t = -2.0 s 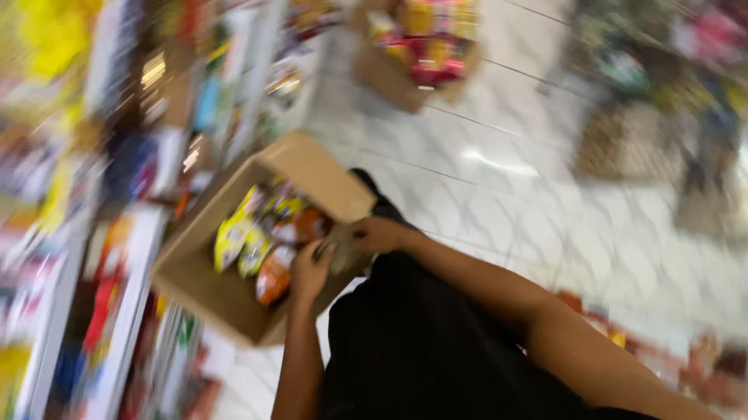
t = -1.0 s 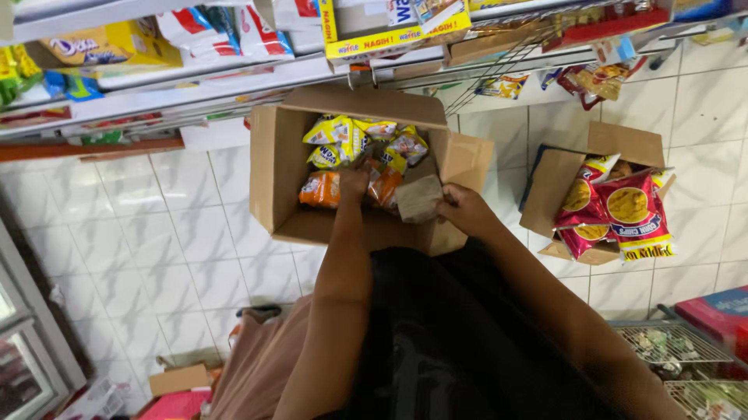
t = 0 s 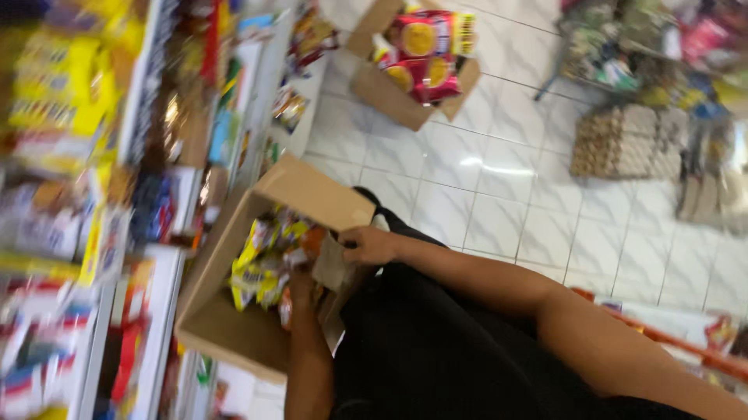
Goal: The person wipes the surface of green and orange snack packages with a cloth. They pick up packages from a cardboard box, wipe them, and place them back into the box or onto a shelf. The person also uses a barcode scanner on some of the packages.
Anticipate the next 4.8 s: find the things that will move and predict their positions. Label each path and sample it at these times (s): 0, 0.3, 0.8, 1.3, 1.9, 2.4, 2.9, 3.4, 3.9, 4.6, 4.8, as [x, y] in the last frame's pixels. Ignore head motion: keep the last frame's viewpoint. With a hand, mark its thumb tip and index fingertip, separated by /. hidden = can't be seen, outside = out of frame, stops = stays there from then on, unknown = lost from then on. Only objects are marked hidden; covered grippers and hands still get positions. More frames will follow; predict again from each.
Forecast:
orange peanut snack bag: [311, 241] [309, 250] [306, 263] [276, 281] [211, 390] [250, 376] [256, 405] [254, 339] [238, 312] [250, 298] [254, 290]
beige cloth: [331, 262] [342, 288] [349, 275] [322, 272] [246, 293] [311, 380] [318, 350] [275, 258] [221, 235] [216, 222] [202, 189]
left hand: [307, 260]/[298, 267] [326, 250]/[317, 256] [326, 253]/[317, 259] [290, 263]/[288, 275] [248, 396]/[225, 393] [300, 388]/[277, 380] [261, 419]/[231, 410] [244, 351]/[221, 352] [234, 324]/[210, 329] [252, 295]/[212, 308] [264, 295]/[220, 308]
right hand: [343, 259]/[341, 253] [352, 273]/[351, 269] [348, 257]/[346, 257] [336, 252]/[333, 250] [256, 276]/[248, 263] [280, 390]/[222, 368] [294, 345]/[273, 331] [257, 275]/[226, 256] [229, 246]/[205, 239] [210, 242]/[187, 235] [181, 181]/[175, 201]

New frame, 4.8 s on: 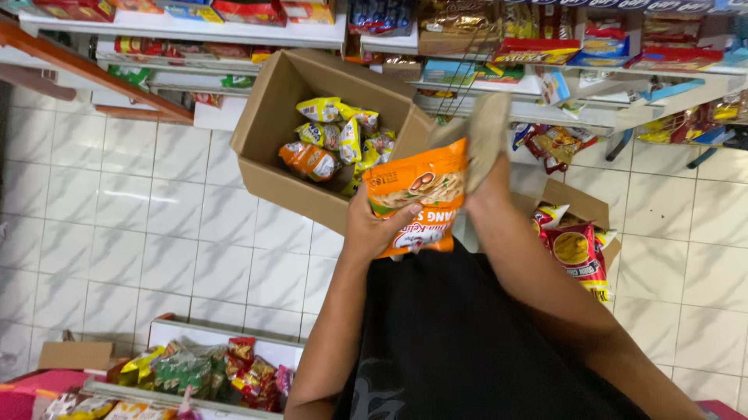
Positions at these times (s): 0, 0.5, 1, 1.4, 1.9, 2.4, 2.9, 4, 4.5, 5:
orange peanut snack bag: [417, 196] [369, 222] [353, 216] [337, 229] [329, 274] [432, 410] [513, 348] [346, 280] [321, 308] [359, 305]
beige cloth: [483, 138] [397, 203] [406, 203] [376, 237] [370, 264] outside [457, 358] [347, 305] [303, 380] [300, 316]
left hand: [417, 205]/[400, 171] [382, 225]/[376, 187] [360, 221]/[366, 178] [342, 239]/[365, 200] [339, 287]/[359, 264] [440, 419]/[462, 399] [516, 353]/[527, 340] [360, 283]/[364, 285] [337, 302]/[346, 307] [382, 300]/[371, 302]
right hand: [490, 122]/[468, 118] [392, 202]/[398, 176] [408, 193]/[414, 179] [370, 223]/[378, 207] [375, 257]/[379, 257] outside [439, 336]/[498, 381] [363, 330]/[380, 327] [328, 387]/[328, 372] [306, 319]/[324, 346]

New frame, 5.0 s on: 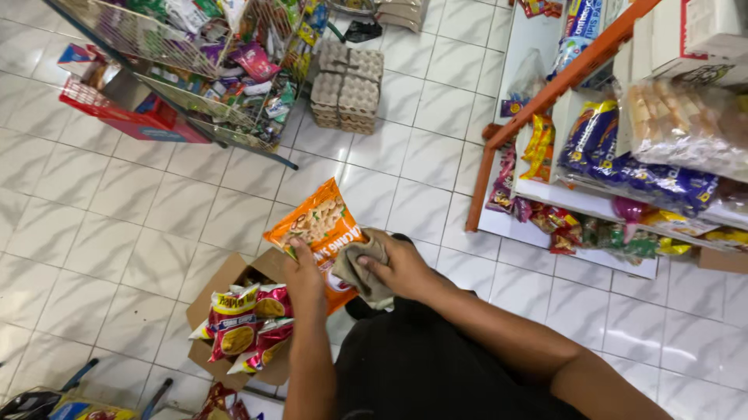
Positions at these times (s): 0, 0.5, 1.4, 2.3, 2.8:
orange peanut snack bag: [320, 243] [345, 307] [349, 235] [350, 300] [281, 306]
beige cloth: [366, 266] [354, 250] [353, 203] [374, 255] [266, 232]
left hand: [292, 241]/[310, 238] [342, 270]/[356, 260] [323, 226]/[311, 212] [304, 320]/[283, 302] [322, 306]/[311, 302]
right hand: [361, 262]/[359, 228] [336, 253]/[315, 220] [361, 207]/[296, 193] [365, 291]/[312, 290] [279, 231]/[253, 241]

